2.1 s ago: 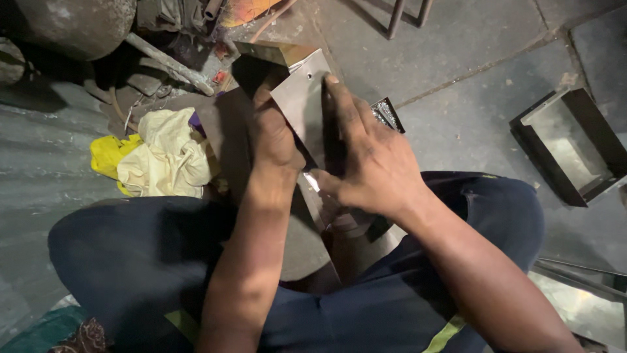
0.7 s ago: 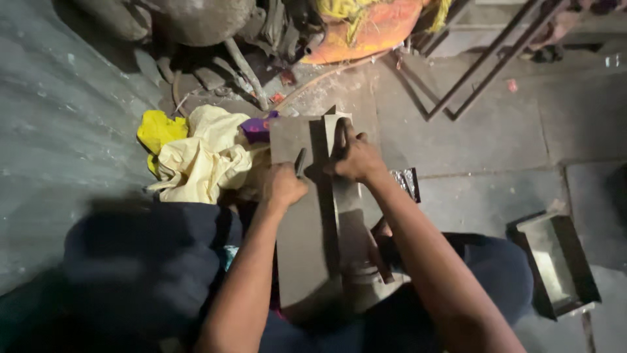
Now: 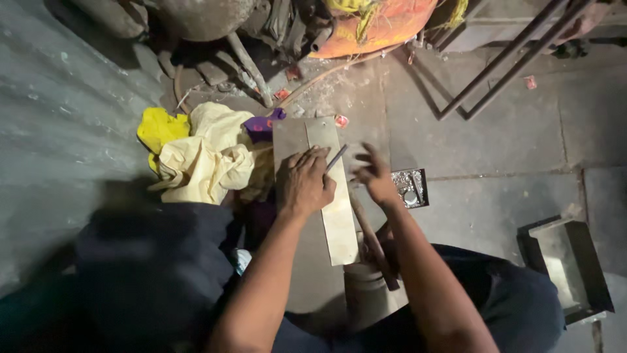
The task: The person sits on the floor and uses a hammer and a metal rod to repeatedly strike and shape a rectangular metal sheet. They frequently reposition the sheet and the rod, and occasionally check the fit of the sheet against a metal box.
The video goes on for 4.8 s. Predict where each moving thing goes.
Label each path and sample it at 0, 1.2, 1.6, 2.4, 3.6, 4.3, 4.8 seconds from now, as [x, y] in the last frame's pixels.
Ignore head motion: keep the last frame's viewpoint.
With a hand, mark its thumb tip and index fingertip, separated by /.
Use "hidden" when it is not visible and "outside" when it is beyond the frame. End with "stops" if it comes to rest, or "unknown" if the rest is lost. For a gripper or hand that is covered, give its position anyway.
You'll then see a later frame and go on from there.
rectangular sheet-metal tray with folded sides: [332, 193] [324, 183] [322, 181] [322, 189] [454, 140] [292, 167] [244, 180]
wooden-handled hammer: [372, 240] [383, 125] [445, 104] [378, 216] [382, 282] [382, 282] [371, 246]
short metal punch rod: [335, 160] [333, 174] [331, 174] [327, 166] [313, 102] [200, 124] [243, 151]
left hand: [326, 176]/[327, 154] [321, 195]/[320, 178] [323, 200]/[329, 173] [319, 179]/[316, 162] [333, 119]/[326, 126] [234, 150]/[223, 140] [257, 177]/[227, 177]
right hand: [354, 172]/[362, 146] [390, 169]/[388, 167] [447, 131]/[431, 134] [369, 212]/[378, 217] [505, 183]/[504, 151] [349, 190]/[334, 157] [359, 228]/[360, 220]

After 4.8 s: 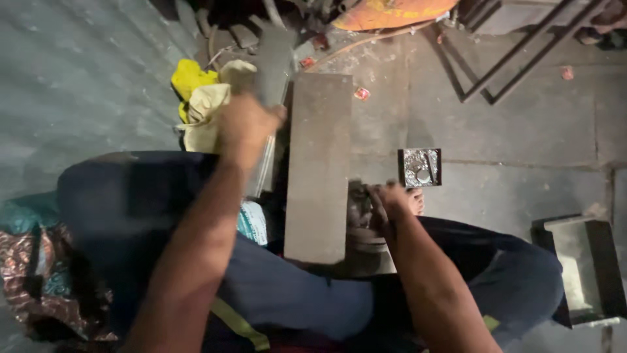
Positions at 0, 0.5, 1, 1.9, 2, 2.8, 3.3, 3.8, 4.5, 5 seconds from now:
rectangular sheet-metal tray with folded sides: [269, 110] [287, 132] [285, 113] [285, 100] stops
wooden-handled hammer: [380, 211] [376, 202] [377, 174] [377, 174] [377, 174] [380, 209] [399, 105] [372, 34] [355, 47] [348, 38]
short metal punch rod: [271, 79] [288, 107] [286, 99] [284, 53] [287, 52] [280, 48] [289, 52] [294, 40] [297, 38] [302, 45]
left hand: [281, 109]/[254, 107] [309, 134]/[282, 110] [302, 120]/[277, 99] [284, 40]/[280, 44] [284, 40]/[281, 43] [279, 40]/[274, 42] [289, 43]/[283, 43] [296, 53]/[290, 45] [295, 56]/[292, 34] [301, 59]/[298, 48]
right hand: [370, 191]/[373, 184] [377, 197]/[397, 189] [313, 105]/[313, 82] [308, 111]/[304, 89] [310, 113]/[307, 95] [368, 190]/[387, 170] [400, 124]/[396, 123] [362, 61]/[368, 60] [346, 65]/[356, 79] [335, 64]/[347, 70]

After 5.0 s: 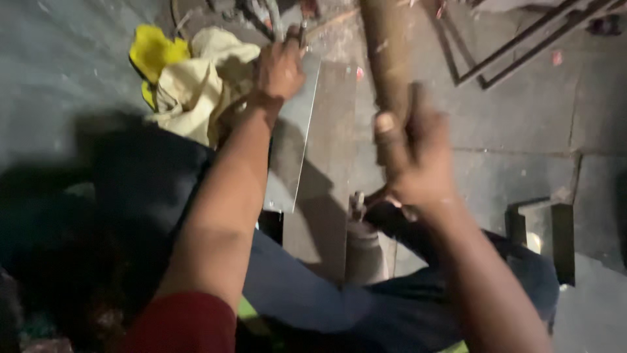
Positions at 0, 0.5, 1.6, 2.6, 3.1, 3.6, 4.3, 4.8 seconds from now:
rectangular sheet-metal tray with folded sides: [293, 132] [293, 132] [314, 89] [289, 126] [287, 96] [288, 100] [290, 103] [291, 106]
wooden-handled hammer: [390, 74] [387, 158] [366, 143] stops
short metal punch rod: [302, 35] [270, 61] [274, 59] [272, 75] [276, 69] [279, 69] [277, 77] [277, 79]
left hand: [300, 53]/[296, 38] [271, 50]/[263, 47] [298, 82]/[273, 74] [308, 104]/[274, 95] [308, 107]/[272, 84] [307, 108]/[274, 88] [305, 116]/[262, 79] [306, 118]/[270, 91]
right hand: [374, 112]/[381, 110] [382, 161]/[382, 171] [402, 149]/[402, 152] [303, 76]/[295, 70] [301, 73]/[304, 72] [301, 75]/[306, 76] [317, 75]/[305, 77] [296, 84]/[302, 82]

